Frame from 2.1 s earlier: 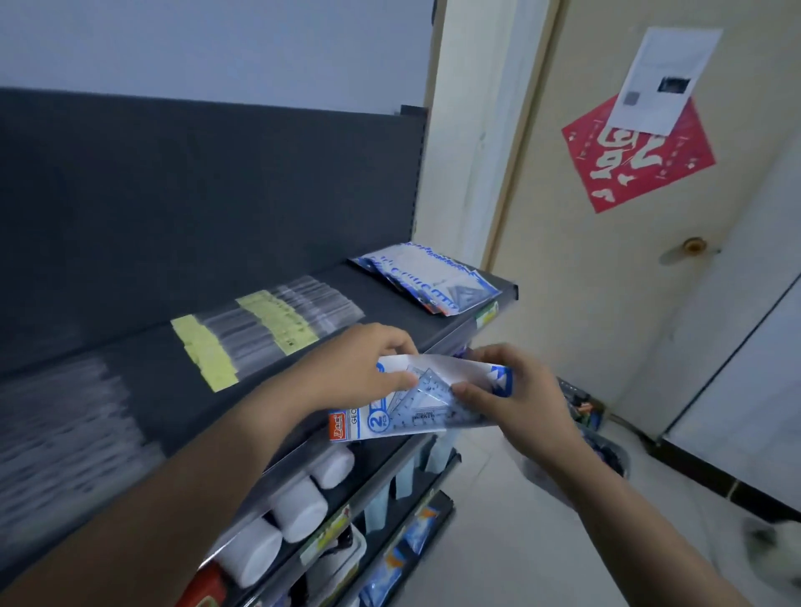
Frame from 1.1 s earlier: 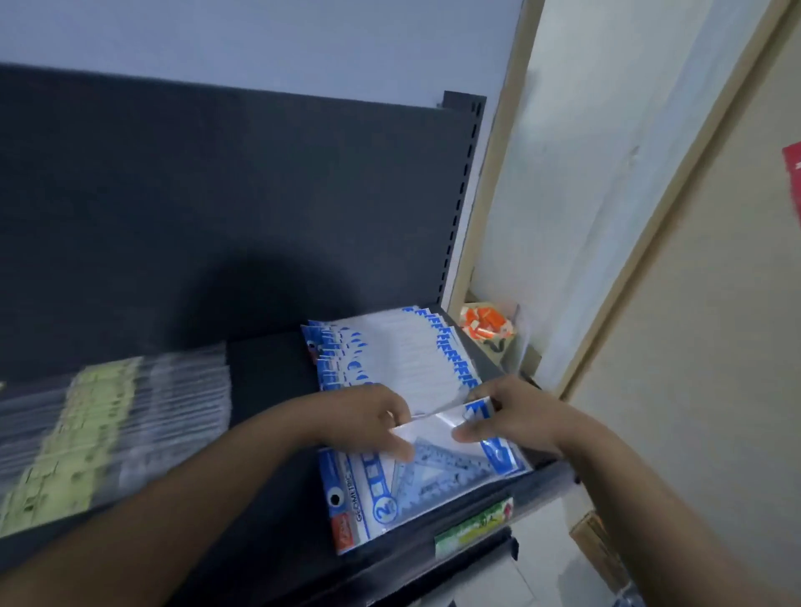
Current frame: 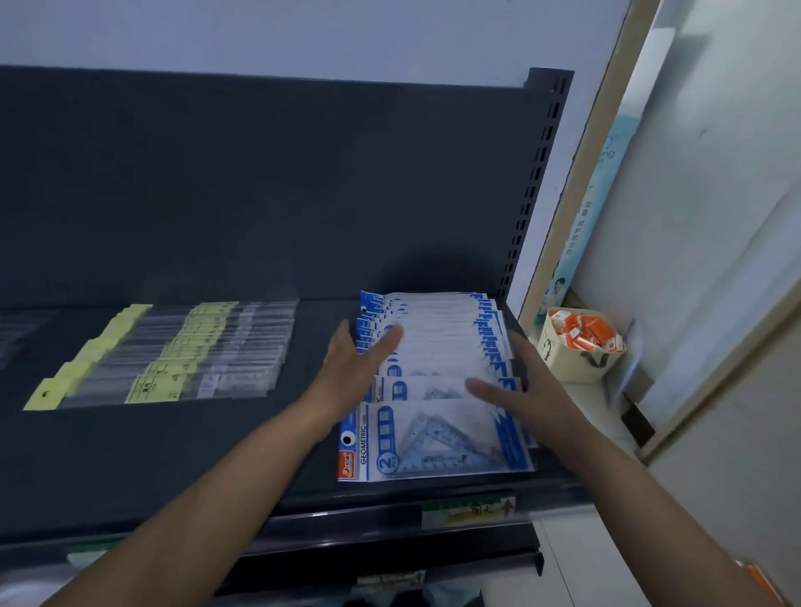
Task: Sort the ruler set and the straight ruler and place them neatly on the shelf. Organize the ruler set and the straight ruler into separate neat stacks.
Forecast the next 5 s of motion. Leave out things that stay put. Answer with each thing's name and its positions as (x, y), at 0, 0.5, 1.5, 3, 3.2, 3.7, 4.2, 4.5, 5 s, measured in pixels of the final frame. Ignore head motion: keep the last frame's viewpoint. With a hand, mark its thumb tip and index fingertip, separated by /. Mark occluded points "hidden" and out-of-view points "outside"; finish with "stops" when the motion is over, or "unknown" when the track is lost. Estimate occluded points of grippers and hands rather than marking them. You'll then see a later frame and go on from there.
blue and white triangle ruler set pack: (434, 439) (434, 439) (435, 444) (378, 454) (378, 454) hidden hidden hidden hidden
bunch of clear-sleeved straight rulers: (15, 333) (15, 333) (15, 333) (15, 333) (15, 333) (15, 333) outside (5, 371) outside
left hand: (403, 329)/(358, 316) (369, 265)/(369, 284) (407, 453)/(409, 337) (49, 487)/(83, 408) (54, 454)/(79, 392) outside outside outside outside
right hand: (464, 385)/(489, 335) (478, 282)/(486, 292) (456, 450)/(451, 344) (150, 487)/(208, 430) (135, 465)/(187, 412) outside outside outside/(2, 304) outside

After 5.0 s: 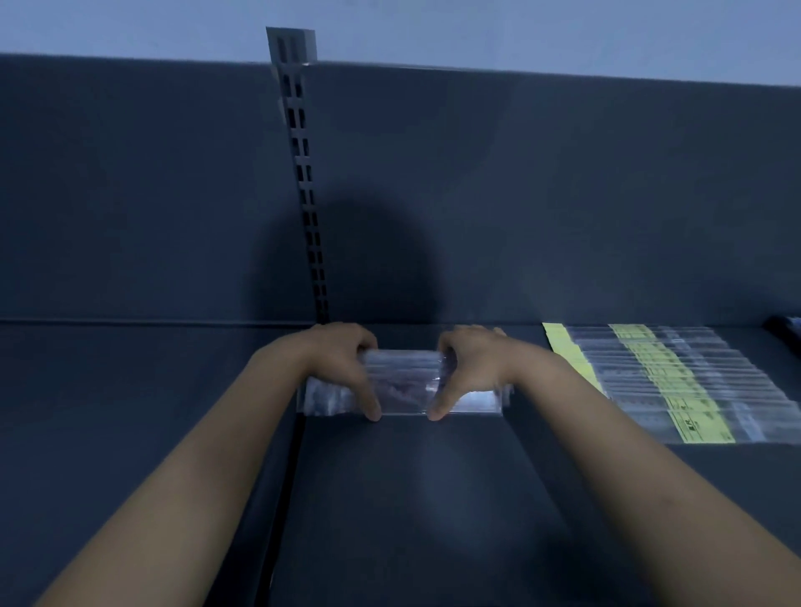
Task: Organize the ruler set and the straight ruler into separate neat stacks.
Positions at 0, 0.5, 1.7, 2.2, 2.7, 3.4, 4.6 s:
bunch of clear-sleeved straight rulers: (405, 382) (392, 373) (403, 305) (393, 297) (415, 293) (406, 292) (400, 290)
left hand: (383, 418)/(379, 372) (360, 413)/(360, 360) (441, 325)/(404, 276) (429, 302)/(396, 291) (451, 327)/(429, 290) (436, 318)/(407, 278) (426, 338)/(412, 304)
right hand: (427, 417)/(442, 370) (425, 417)/(436, 382) (370, 358)/(374, 308) (361, 349)/(363, 309) (372, 346)/(368, 321) (337, 383)/(348, 373) (341, 377)/(351, 342)

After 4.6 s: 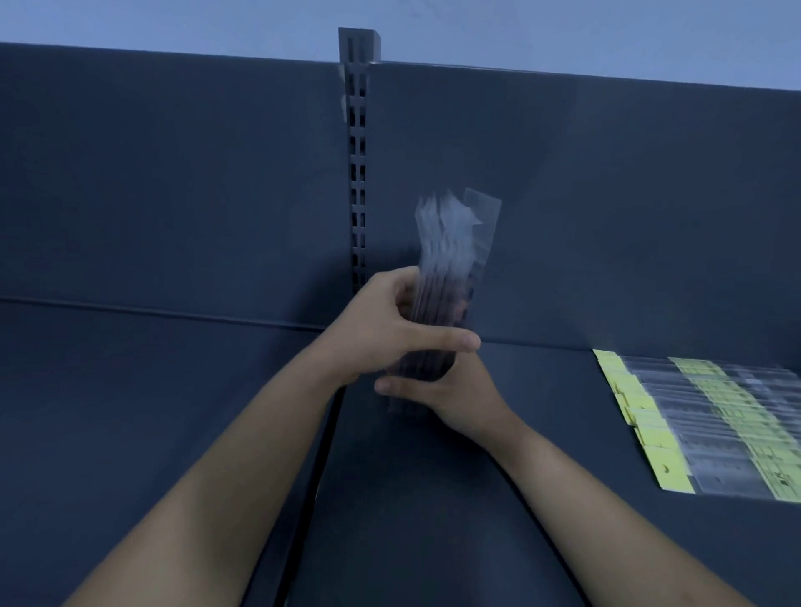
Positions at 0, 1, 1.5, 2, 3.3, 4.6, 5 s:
bunch of clear-sleeved straight rulers: (438, 304) (427, 299) (428, 358) (443, 361) (452, 358) (444, 360) (442, 361)
left hand: (476, 342)/(460, 307) (456, 326)/(334, 155) (430, 365)/(432, 350) (431, 374)/(435, 352) (437, 381)/(431, 350) (412, 319)/(415, 313) (425, 343)/(423, 333)
right hand: (378, 381)/(390, 346) (457, 389)/(436, 370) (481, 380)/(477, 342) (461, 367)/(452, 351) (469, 393)/(480, 362) (488, 321)/(482, 335) (471, 335)/(491, 372)

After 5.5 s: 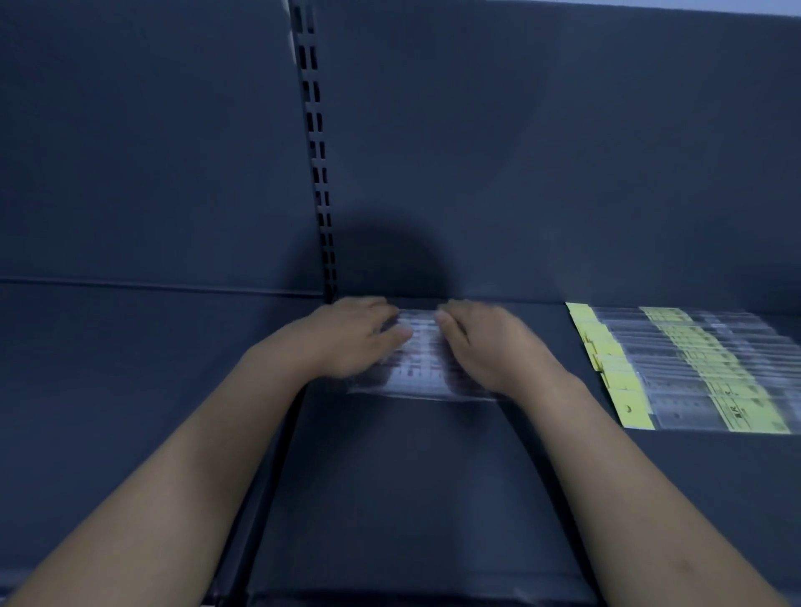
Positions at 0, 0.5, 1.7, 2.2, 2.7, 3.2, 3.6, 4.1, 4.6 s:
bunch of clear-sleeved straight rulers: (417, 355) (413, 339) (409, 368) (403, 378) (404, 375) (411, 379) stops
left hand: (413, 329)/(400, 303) (419, 326)/(394, 292) (405, 336)/(387, 303) (393, 322)/(390, 301) (391, 333)/(389, 314) (386, 337)/(375, 328) (397, 320)/(387, 319) (384, 333)/(390, 318) (378, 331)/(390, 318)
right hand: (440, 310)/(444, 336) (432, 310)/(436, 287) (415, 345)/(448, 308) (414, 366)/(445, 314) (435, 348)/(458, 348) (422, 397)/(453, 355) (418, 395)/(443, 355) stops

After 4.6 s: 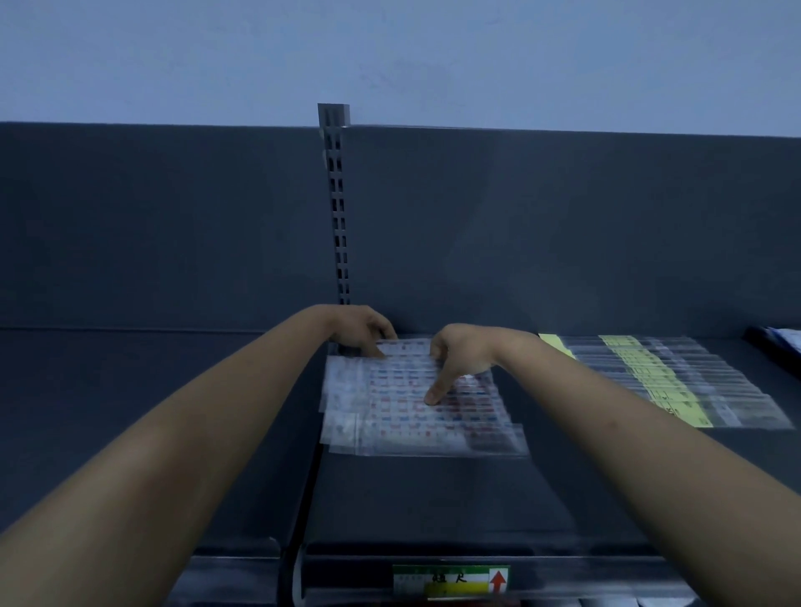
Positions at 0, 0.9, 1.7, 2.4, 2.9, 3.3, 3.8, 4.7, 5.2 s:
left hand: (386, 360)/(395, 350) (389, 345)/(392, 344) (411, 387)/(395, 353) (418, 381)/(383, 344) (417, 379)/(387, 343) (411, 389)/(395, 348) (413, 403)/(399, 358) (404, 438)/(399, 374) (407, 383)/(383, 347)
right hand: (423, 405)/(440, 375) (408, 401)/(433, 350) (412, 411)/(437, 355) (411, 412)/(437, 354) (412, 411)/(437, 356) (410, 406)/(438, 354) (420, 412)/(437, 362) (444, 407)/(465, 361) (433, 393)/(455, 353)

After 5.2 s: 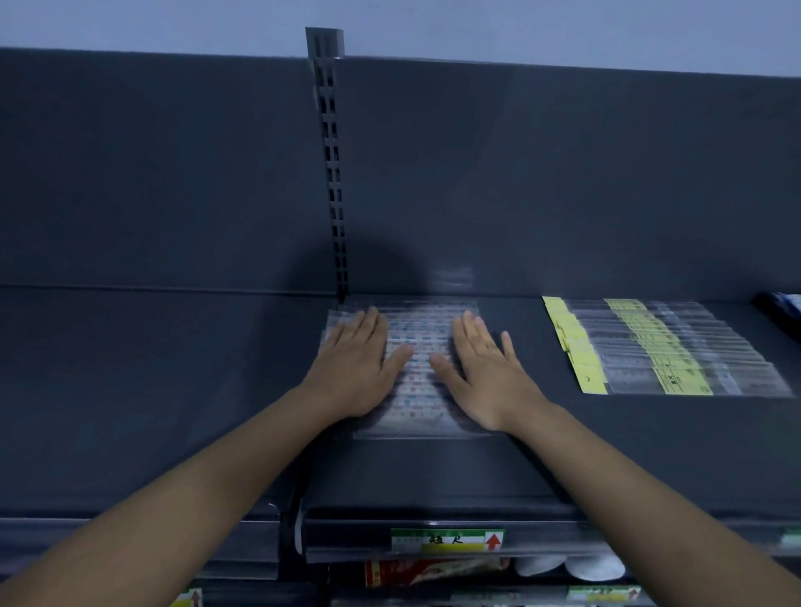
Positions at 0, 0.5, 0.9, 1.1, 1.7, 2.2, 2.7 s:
left hand: (407, 348)/(382, 310) (413, 342)/(382, 301) (406, 338)/(389, 303) (406, 338)/(389, 303) (496, 341)/(477, 312) (637, 398)/(579, 309) (652, 382)/(593, 294)
right hand: (433, 359)/(457, 316) (428, 359)/(451, 319) (424, 343)/(444, 310) (423, 343)/(443, 310) (527, 342)/(536, 311) (667, 389)/(644, 312) (698, 382)/(641, 296)

